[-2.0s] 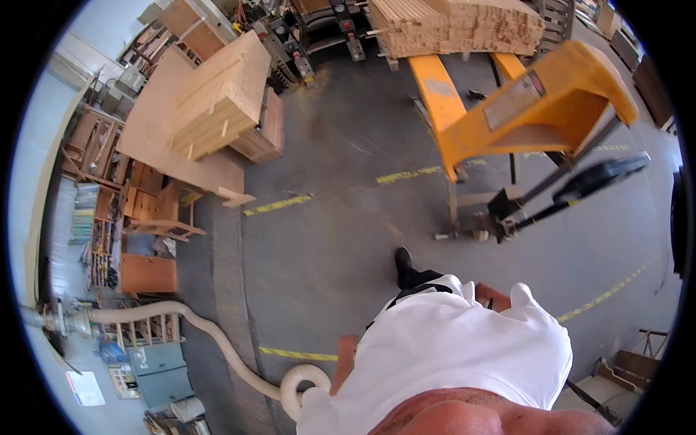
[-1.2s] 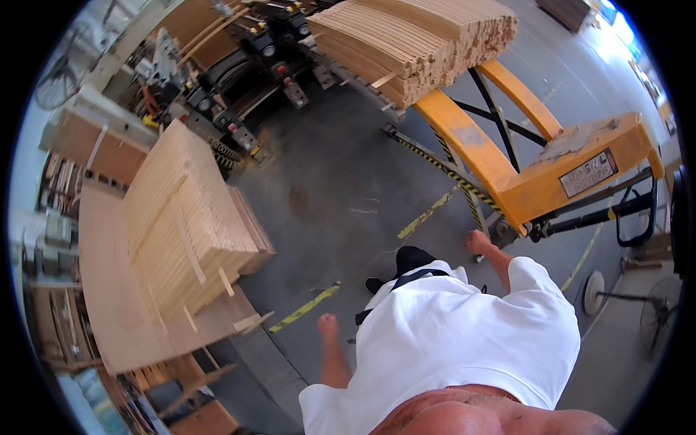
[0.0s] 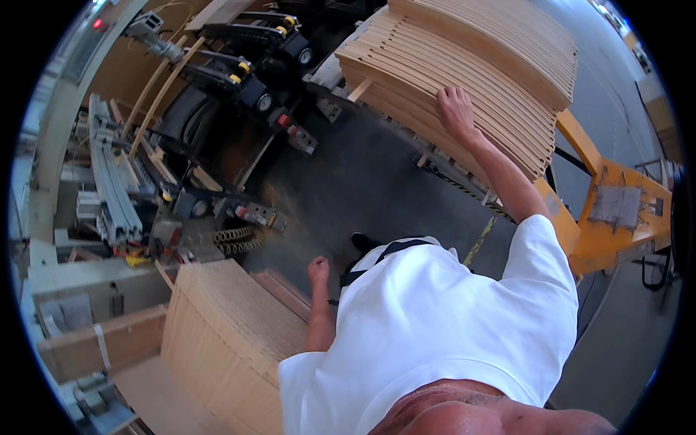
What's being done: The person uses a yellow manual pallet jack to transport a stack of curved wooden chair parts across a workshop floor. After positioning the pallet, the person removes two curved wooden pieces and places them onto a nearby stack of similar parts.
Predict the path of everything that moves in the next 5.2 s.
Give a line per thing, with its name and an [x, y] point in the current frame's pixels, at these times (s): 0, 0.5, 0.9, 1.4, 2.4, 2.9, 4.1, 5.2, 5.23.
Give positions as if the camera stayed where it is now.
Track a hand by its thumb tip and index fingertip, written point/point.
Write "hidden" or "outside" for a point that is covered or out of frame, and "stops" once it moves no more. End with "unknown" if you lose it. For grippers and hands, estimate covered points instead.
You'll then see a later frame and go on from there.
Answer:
curved wooden chair slat: [448, 108] [429, 86] [334, 39] [277, 40] [204, 58] [208, 49] [222, 117] [189, 170] [190, 171]
curved wooden chair slat with drilled hole: [161, 92] [161, 92] [161, 92] [161, 100] [185, 110] [205, 125] [265, 249] [222, 316] [221, 319]
left hand: [323, 260]/[323, 259] [300, 213]/[300, 211] [257, 178]/[257, 177] [170, 103]/[161, 101] [185, 104]/[182, 101] [206, 105]/[200, 109] [258, 233]/[256, 238] [217, 321]/[219, 318] [216, 324]/[217, 321]
right hand: [440, 105]/[441, 96] [443, 92]/[438, 75] [345, 45]/[338, 32] [289, 46]/[290, 35] [215, 52]/[207, 47] [220, 44]/[213, 40] [233, 110]/[221, 107] [201, 154]/[187, 154] [203, 155]/[189, 155]

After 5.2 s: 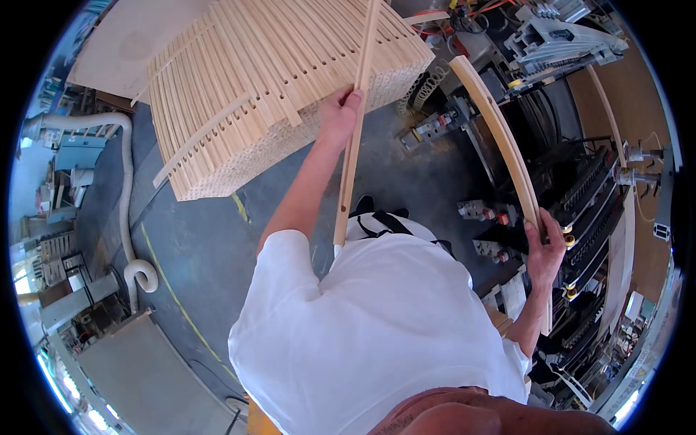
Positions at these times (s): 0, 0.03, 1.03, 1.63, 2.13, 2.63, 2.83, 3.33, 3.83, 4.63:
curved wooden chair slat: [529, 198] [527, 199] [503, 198] [510, 191] [514, 185] [498, 167] [498, 165] [486, 161] [405, 161] [469, 218]
curved wooden chair slat with drilled hole: [360, 96] [357, 93] [304, 67] [287, 35] [292, 39] [293, 47] [289, 56] [234, 98] [231, 79] [242, 68]
left hand: [359, 93]/[359, 89] [356, 89]/[356, 85] [301, 62]/[302, 59] [277, 27]/[280, 27] [282, 27]/[286, 26] [288, 40]/[291, 41] [284, 52]/[284, 52] [230, 98]/[230, 96] [225, 74]/[230, 73] [230, 53]/[240, 51]
right hand: [530, 225]/[541, 208] [529, 226]/[539, 210] [512, 218]/[522, 203] [514, 210]/[522, 195] [515, 205]/[524, 190] [507, 193]/[513, 178] [502, 189]/[507, 174] [483, 181]/[487, 165] [444, 190]/[453, 175] [450, 224]/[468, 210]

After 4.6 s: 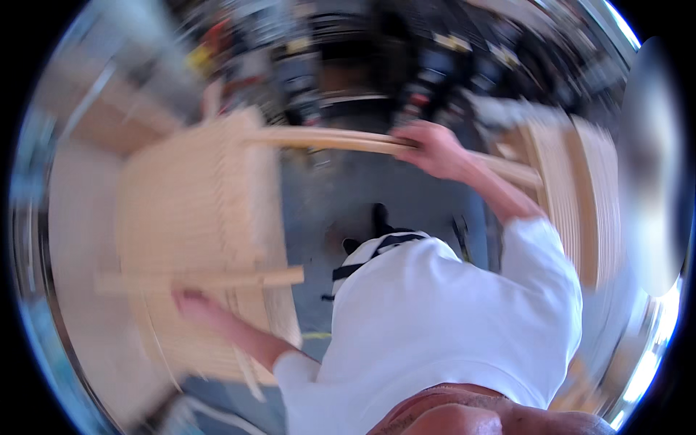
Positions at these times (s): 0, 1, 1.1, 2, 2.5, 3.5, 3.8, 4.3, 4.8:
curved wooden chair slat: [402, 147] [559, 165] [559, 165] [554, 178] stops
curved wooden chair slat with drilled hole: [196, 282] [285, 188] [297, 189] [274, 197] [236, 203] [228, 211] [230, 212] [218, 223] [194, 278]
small bunch of curved wooden slats: [181, 280] [181, 280] [181, 280] [181, 280] [181, 280] [189, 292] [190, 295] [184, 298] [191, 323]
left hand: [178, 286]/[179, 277] [302, 200]/[287, 189] [312, 198]/[300, 189] [288, 205]/[274, 197] [258, 273]/[269, 260] [246, 286]/[251, 278] [258, 291]/[264, 285] [201, 274]/[191, 301] [210, 305]/[205, 323]
right hand: [401, 156]/[394, 137] [560, 179]/[564, 175] [560, 178]/[564, 173] [394, 228]/[385, 207] [344, 215]/[336, 200] [332, 197]/[319, 184] [331, 201]/[318, 186] [332, 214]/[320, 200] [284, 268]/[272, 255]

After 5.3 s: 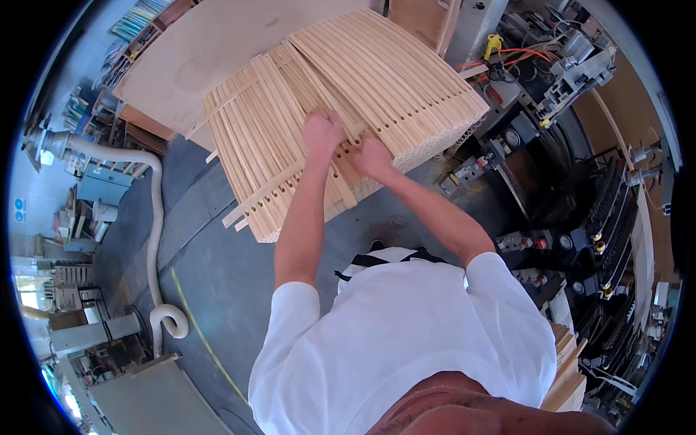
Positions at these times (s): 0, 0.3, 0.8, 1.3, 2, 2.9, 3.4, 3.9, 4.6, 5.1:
curved wooden chair slat with drilled hole: [323, 96] [331, 104] [343, 99] [338, 105] stops
small bunch of curved wooden slats: [288, 114] [288, 114] [288, 114] [290, 131] [315, 110] [325, 115] [331, 111] [328, 112] [330, 105] [330, 105]
left hand: [335, 111]/[325, 113] [344, 112]/[335, 118] [352, 107]/[345, 110] [274, 124]/[262, 129] [320, 109]/[311, 116] [320, 110]/[301, 108] [324, 108]/[311, 108] [321, 107]/[306, 105] [395, 174]/[397, 170] [429, 215]/[423, 208]
right hand: [352, 150]/[360, 136] [369, 176]/[373, 164] [385, 174]/[388, 175] [375, 189]/[380, 192] [390, 169]/[384, 181] [366, 183]/[365, 195] [363, 182]/[367, 187] [360, 188]/[364, 186] [448, 252]/[449, 248] [476, 285]/[476, 280]

